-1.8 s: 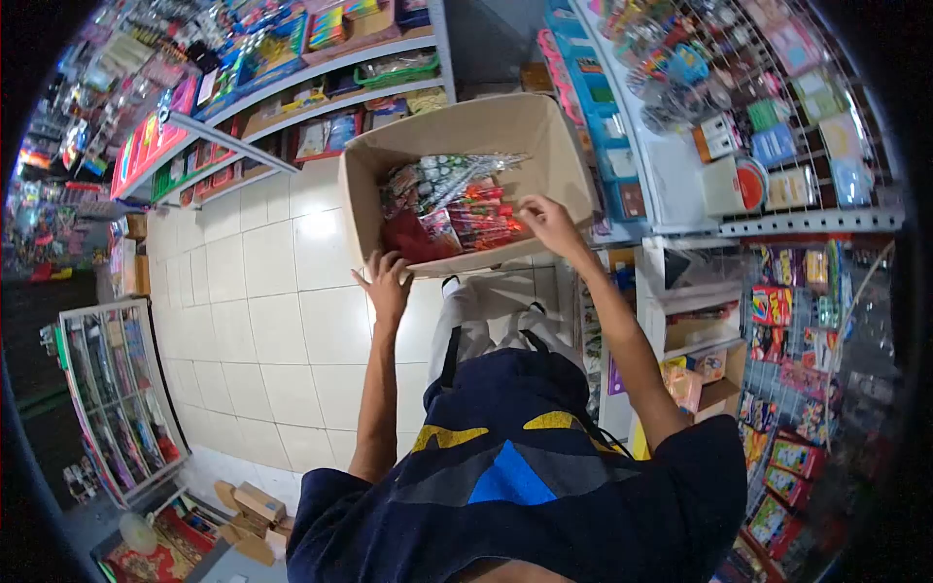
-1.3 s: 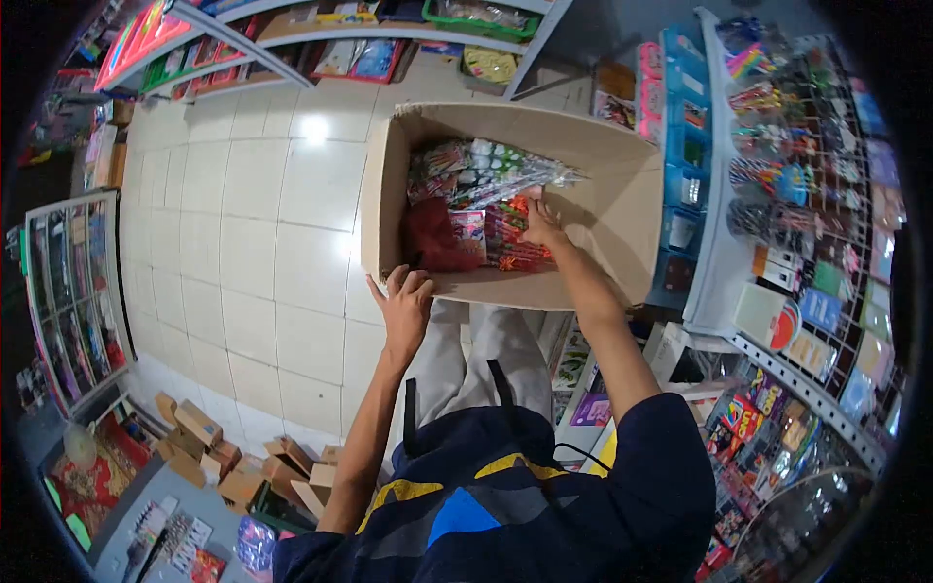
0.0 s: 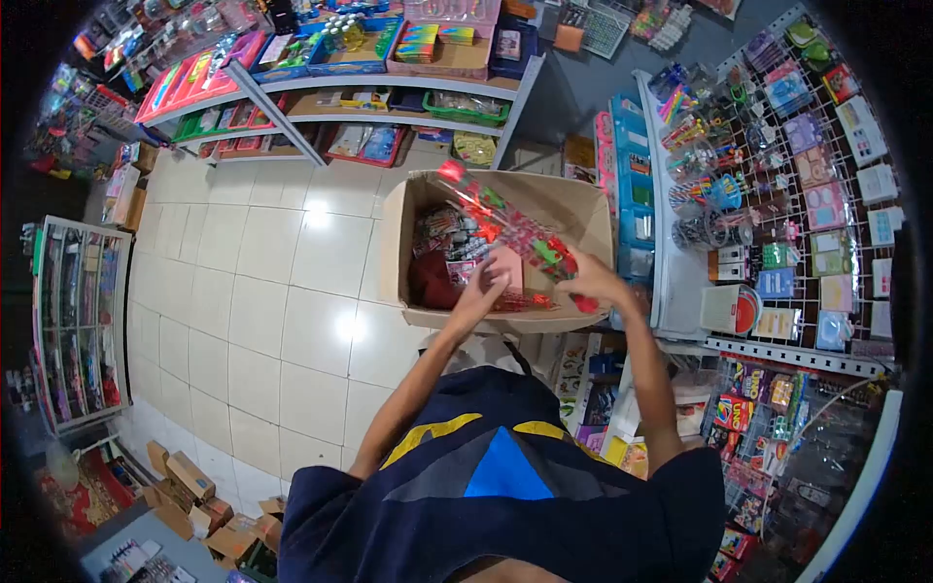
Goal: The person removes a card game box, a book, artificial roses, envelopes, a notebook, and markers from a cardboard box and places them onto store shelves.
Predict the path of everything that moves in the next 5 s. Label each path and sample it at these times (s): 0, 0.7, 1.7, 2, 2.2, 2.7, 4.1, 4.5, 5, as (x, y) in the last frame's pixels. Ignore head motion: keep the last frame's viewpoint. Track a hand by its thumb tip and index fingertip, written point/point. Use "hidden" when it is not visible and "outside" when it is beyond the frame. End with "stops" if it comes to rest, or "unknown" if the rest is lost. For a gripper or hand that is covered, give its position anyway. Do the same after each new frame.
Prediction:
bunch of wrapped red roses: (518, 236) (504, 234) (501, 270) (513, 258) (502, 253) (521, 269) (620, 321) (607, 360) (629, 425)
left hand: (502, 277)/(494, 263) (521, 249)/(524, 247) (504, 244)/(510, 249) (505, 238)/(517, 249) (497, 234)/(519, 248) (506, 246)/(519, 257) (614, 341)/(625, 329) (601, 381)/(624, 379) (618, 438)/(643, 442)
right hand: (559, 287)/(557, 241) (521, 240)/(523, 223) (565, 246)/(560, 239) (547, 245)/(544, 229) (514, 265)/(520, 248) (559, 263)/(561, 247) (657, 299)/(672, 283) (670, 429)/(723, 435) (606, 439)/(612, 434)

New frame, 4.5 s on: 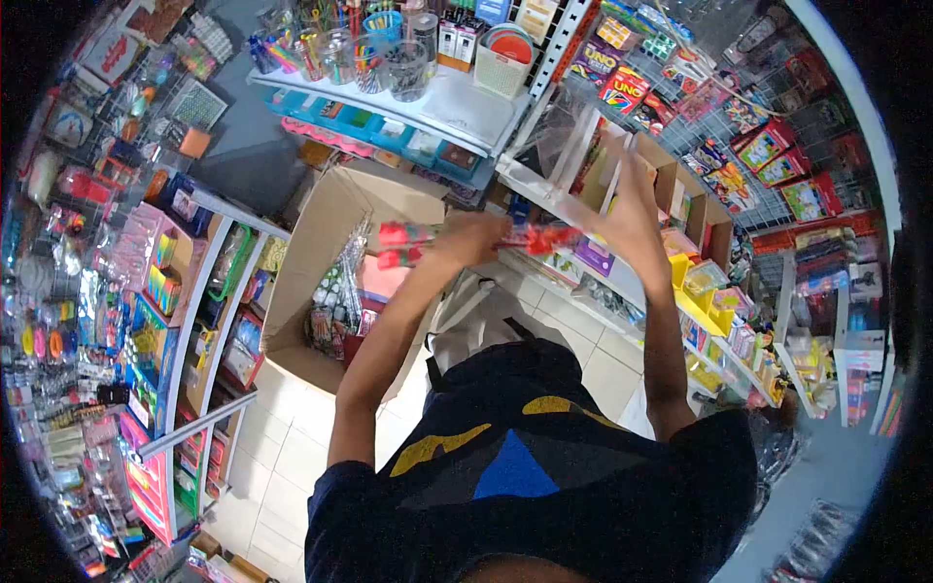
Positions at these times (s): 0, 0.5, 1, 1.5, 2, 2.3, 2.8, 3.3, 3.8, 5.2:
bunch of wrapped red roses: (474, 240) (566, 231) (621, 165) (626, 152) (620, 155) (632, 144) (604, 165) (597, 171) (597, 165) (599, 162)
left hand: (493, 256)/(504, 227) (572, 252)/(590, 224) (457, 266)/(431, 235) (444, 302)/(414, 289) (439, 304)/(411, 290) stops
right hand: (562, 214)/(606, 144) (568, 265)/(569, 252) (604, 168)/(606, 170) (610, 139)/(615, 141) (594, 157)/(601, 159) (610, 148)/(612, 151) (588, 169)/(588, 170) (585, 164)/(602, 156) (594, 162)/(605, 150) (596, 204)/(597, 217)

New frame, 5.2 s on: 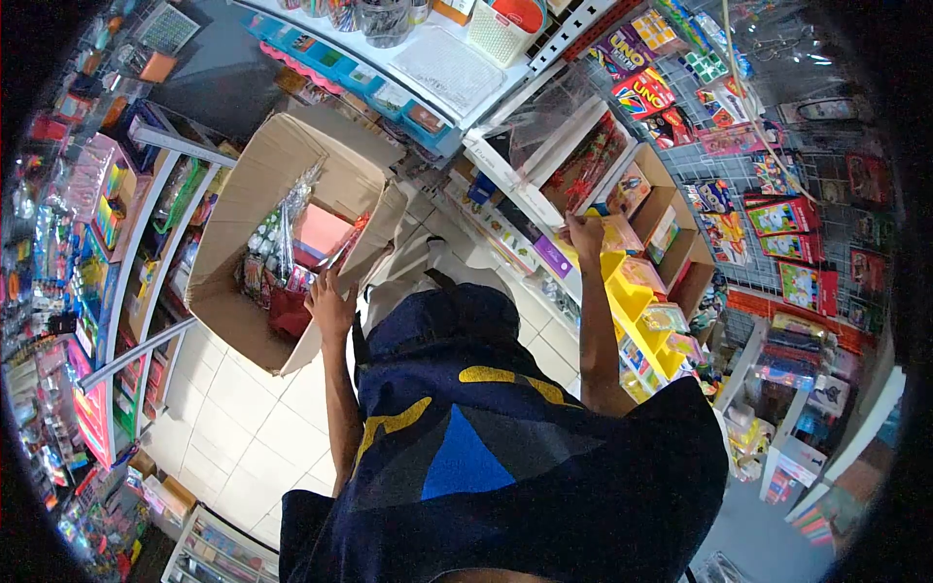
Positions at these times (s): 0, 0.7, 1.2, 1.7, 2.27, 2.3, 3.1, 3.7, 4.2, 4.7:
bunch of wrapped red roses: (345, 243) (345, 243) (345, 243) (345, 243) (345, 243) (345, 243) (336, 263) (301, 227) (282, 298) (276, 296)
left hand: (354, 285)/(334, 268) (352, 284)/(334, 269) (353, 284)/(335, 269) (354, 290)/(332, 269) (309, 334)/(305, 326) (308, 333)/(304, 326) (305, 337)/(305, 327) (316, 336)/(299, 319) (266, 287)/(280, 277) (254, 301)/(260, 294)
right hand: (567, 211)/(564, 225) (584, 199)/(589, 202) (572, 188)/(583, 181) (567, 187)/(574, 182) (319, 237)/(315, 228) (316, 244)/(311, 234) (351, 272)/(346, 256) (335, 227)/(341, 220) (313, 300)/(309, 291) (292, 302)/(292, 293)

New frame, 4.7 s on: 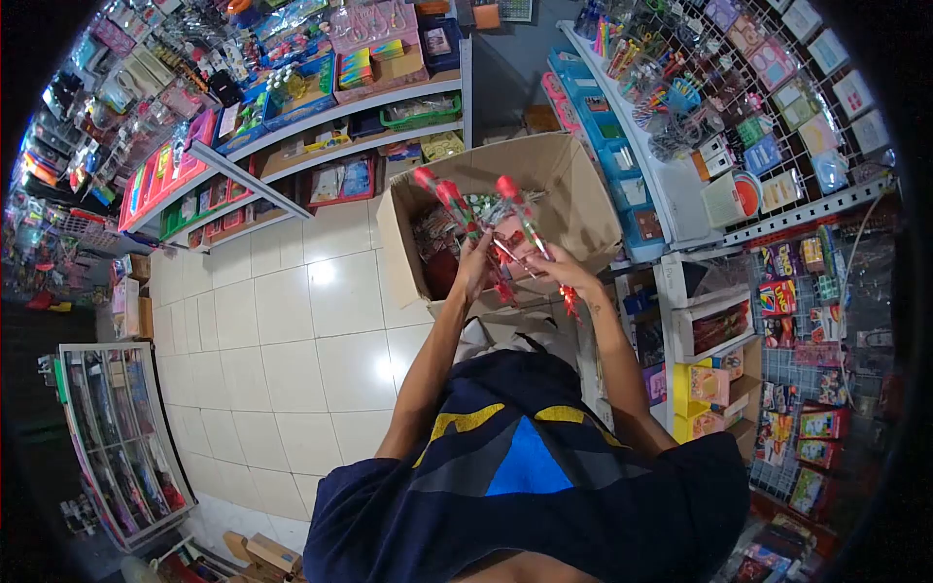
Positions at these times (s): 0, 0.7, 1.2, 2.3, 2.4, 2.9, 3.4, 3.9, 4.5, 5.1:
bunch of wrapped red roses: (534, 240) (570, 253) (727, 340) (712, 331) (715, 329) (714, 331) (716, 329) (724, 324) stops
single wrapped red rose: (466, 226) (547, 250) (529, 243) (529, 246) (529, 248) (532, 257) (559, 250) (711, 292) (746, 327) (727, 324)
left hand: (490, 231)/(497, 231) (551, 277)/(553, 280) (540, 255)/(541, 252) (541, 255)/(540, 250) (540, 255)/(540, 250) (544, 261)/(541, 256) (572, 259)/(568, 255) (702, 313)/(700, 297) (654, 297)/(651, 282) (605, 302)/(608, 292)
right hand: (530, 257)/(525, 253) (569, 250)/(565, 250) (723, 330)/(718, 334) (709, 319)/(710, 327) (717, 322)/(723, 334) (719, 323)/(724, 326) (728, 315)/(739, 319) (715, 303)/(709, 297) (754, 325)/(754, 327) (740, 307)/(747, 316)

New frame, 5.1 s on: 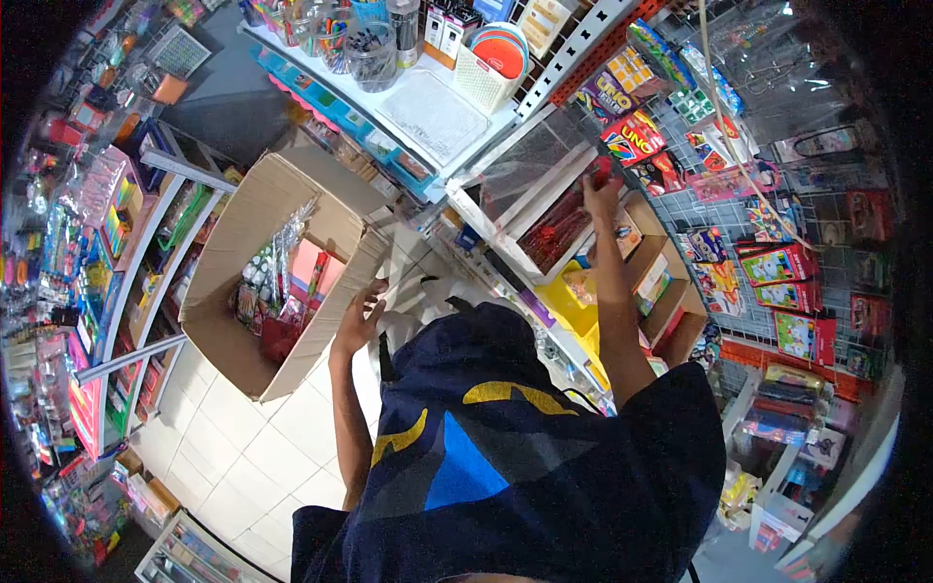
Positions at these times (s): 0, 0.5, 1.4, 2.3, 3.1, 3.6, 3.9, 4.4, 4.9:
single wrapped red rose: (315, 280) (315, 280) (299, 294) (316, 273) (267, 268) (488, 228) (606, 222) (596, 205) (588, 199)
left hand: (384, 304)/(382, 289) (379, 319)/(373, 305) (284, 372)/(279, 365) (281, 367)/(276, 359) (281, 368)/(275, 362) stops
right hand: (585, 177)/(603, 181) (586, 177)/(588, 186) (307, 283)/(298, 283) (335, 268)/(331, 253) (290, 275)/(285, 261) (523, 254)/(523, 234) (622, 228)/(616, 217) (593, 210)/(592, 206) (587, 205)/(593, 182)

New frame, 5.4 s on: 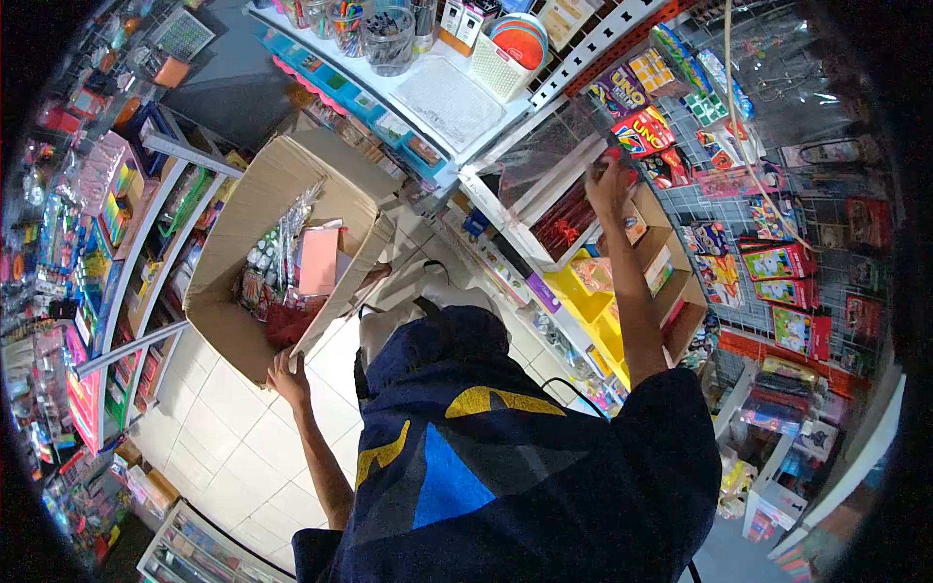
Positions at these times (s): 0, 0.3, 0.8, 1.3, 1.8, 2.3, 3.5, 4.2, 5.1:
clear plastic cover sheet: (539, 165) (541, 167) (554, 175) (556, 186) (566, 186) (556, 184) stops
left hand: (298, 355)/(287, 348) (341, 312)/(326, 298) (521, 232)/(519, 197) (552, 245)/(567, 239) (548, 258)/(565, 246) (507, 288)/(520, 269) (284, 348)/(284, 340) stops
right hand: (587, 164)/(607, 160) (546, 155)/(574, 158) (573, 201)/(593, 195) (590, 154)/(606, 161) (620, 199)/(628, 200) (606, 174)/(633, 173) (328, 263)/(335, 257) (324, 260)/(334, 252) (313, 270)/(326, 257)

